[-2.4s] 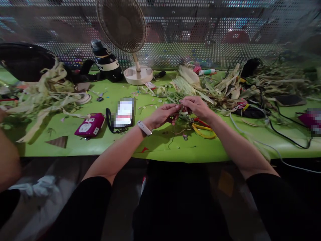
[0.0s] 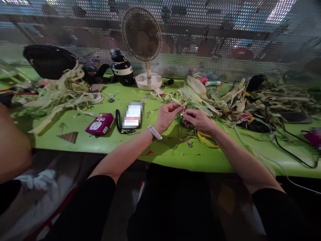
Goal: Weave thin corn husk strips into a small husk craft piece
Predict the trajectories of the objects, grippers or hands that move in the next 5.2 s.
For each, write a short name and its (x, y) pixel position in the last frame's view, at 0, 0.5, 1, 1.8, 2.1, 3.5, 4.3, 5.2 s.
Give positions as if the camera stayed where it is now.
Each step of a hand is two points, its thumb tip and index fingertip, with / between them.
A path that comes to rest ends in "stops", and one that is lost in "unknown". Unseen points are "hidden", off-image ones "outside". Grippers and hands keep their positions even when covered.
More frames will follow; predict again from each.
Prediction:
small woven husk craft piece: (183, 110) (183, 108) (186, 110) (183, 113) (183, 113) (192, 115) (185, 113) (184, 105)
left hand: (186, 108)/(183, 108) (184, 108)/(181, 107) (188, 113)/(186, 112) (183, 114)/(182, 114) (184, 114)/(182, 118) (189, 116)/(188, 117) (188, 115)/(184, 111) (185, 107)/(182, 114)
right hand: (179, 116)/(186, 121) (182, 112)/(188, 120) (186, 106)/(191, 116) (183, 112)/(190, 118) (182, 114)/(186, 120) (190, 102)/(193, 109) (188, 116)/(187, 119) (185, 109)/(185, 107)

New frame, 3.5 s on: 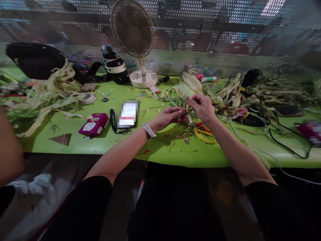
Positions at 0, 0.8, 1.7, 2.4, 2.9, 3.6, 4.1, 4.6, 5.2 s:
small woven husk craft piece: (188, 112) (181, 110) (179, 103) (180, 104) (181, 106) (181, 108) (182, 106) (180, 106) (182, 110)
left hand: (185, 113)/(184, 114) (184, 112)/(179, 109) (180, 104)/(178, 111) (180, 107)/(178, 111) (181, 108)/(178, 106) (184, 115)/(184, 113) (181, 107)/(178, 110) (181, 107)/(178, 109) (185, 113)/(182, 115)
right hand: (185, 98)/(189, 106) (184, 113)/(183, 116) (181, 106)/(180, 104) (182, 108)/(183, 109) (182, 104)/(185, 105) (181, 107)/(178, 102) (187, 104)/(184, 103) (181, 106)/(183, 104) (181, 105)/(184, 97)

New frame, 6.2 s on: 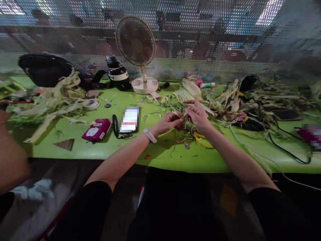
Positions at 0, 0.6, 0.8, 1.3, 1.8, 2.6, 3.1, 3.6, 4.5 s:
small woven husk craft piece: (184, 116) (185, 115) (179, 113) (182, 112) (183, 111) (182, 112) (177, 110) (179, 109) (181, 109)
left hand: (186, 121)/(183, 119) (186, 118)/(185, 123) (183, 114)/(182, 118) (186, 118)/(180, 120) (184, 118)/(181, 118) (184, 117)/(182, 116) (178, 109)/(178, 114) unknown
right hand: (183, 106)/(186, 104) (183, 107)/(183, 105) (187, 109)/(185, 105) (183, 109)/(183, 112) (182, 113)/(185, 117) (184, 110)/(187, 113) (179, 118)/(182, 105) (181, 112)/(181, 114) (186, 105)/(184, 107)

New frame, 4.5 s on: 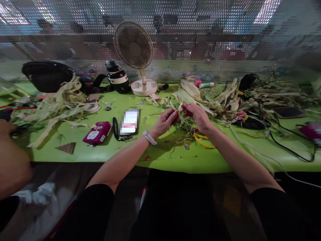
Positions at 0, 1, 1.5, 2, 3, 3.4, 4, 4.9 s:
small woven husk craft piece: (179, 110) (180, 113) (176, 120) (181, 114) (178, 115) (172, 113) (168, 111) (166, 116)
left hand: (180, 113)/(176, 119) (182, 115)/(177, 123) (180, 122)/(175, 126) (180, 114)/(180, 117) (175, 116)/(177, 114) (172, 106)/(170, 106) (168, 102)/(169, 109) (169, 113)/(169, 118)
right hand: (184, 105)/(183, 108) (180, 114)/(184, 118) (188, 108)/(191, 111) (185, 114)/(188, 115) (186, 110)/(189, 113) (184, 112)/(187, 115) (183, 115)/(186, 118) (193, 103)/(195, 109)

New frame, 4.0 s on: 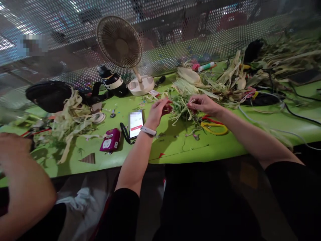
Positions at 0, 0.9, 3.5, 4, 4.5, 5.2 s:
small woven husk craft piece: (171, 105) (169, 111) (169, 111) (165, 110) hidden hidden
wide pale green corn husk: (186, 87) (186, 87) (186, 87) (186, 87) (195, 85) (182, 81)
left hand: (169, 96)/(171, 103) (172, 108)/(173, 112) (170, 107)/(170, 109) (169, 106)/(167, 109) (175, 97)/(174, 99) (184, 85)/(179, 87)
right hand: (187, 106)/(190, 109) (195, 93)/(199, 97) unknown

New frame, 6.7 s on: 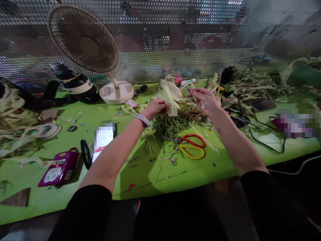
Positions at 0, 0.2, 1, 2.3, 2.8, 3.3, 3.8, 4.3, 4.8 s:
small woven husk craft piece: hidden hidden hidden (169, 128) (166, 146) (167, 149) (167, 147) (135, 115) (162, 121)
wide pale green corn husk: (170, 100) (171, 104) (170, 104) (165, 107) stops
thin corn husk strip: (192, 93) (190, 95) (185, 109) (174, 125) (171, 143) (191, 119) (190, 121) (186, 117) (168, 117)
left hand: (174, 105)/(168, 107) (174, 103)/(168, 96) (164, 90)/(162, 94) (173, 131)/(171, 130) (172, 150)/(169, 150) (169, 149)/(169, 149) (166, 147)/(166, 147) (135, 121)/(136, 121) (163, 126)/(160, 124)
right hand: (189, 91)/(189, 92) (187, 93)/(188, 95) (184, 107)/(182, 107) (167, 124)/(176, 122) (163, 146)/(171, 142) (184, 92)/(188, 94) (183, 117)/(185, 117) (183, 110)/(183, 111) (163, 123)/(165, 121)

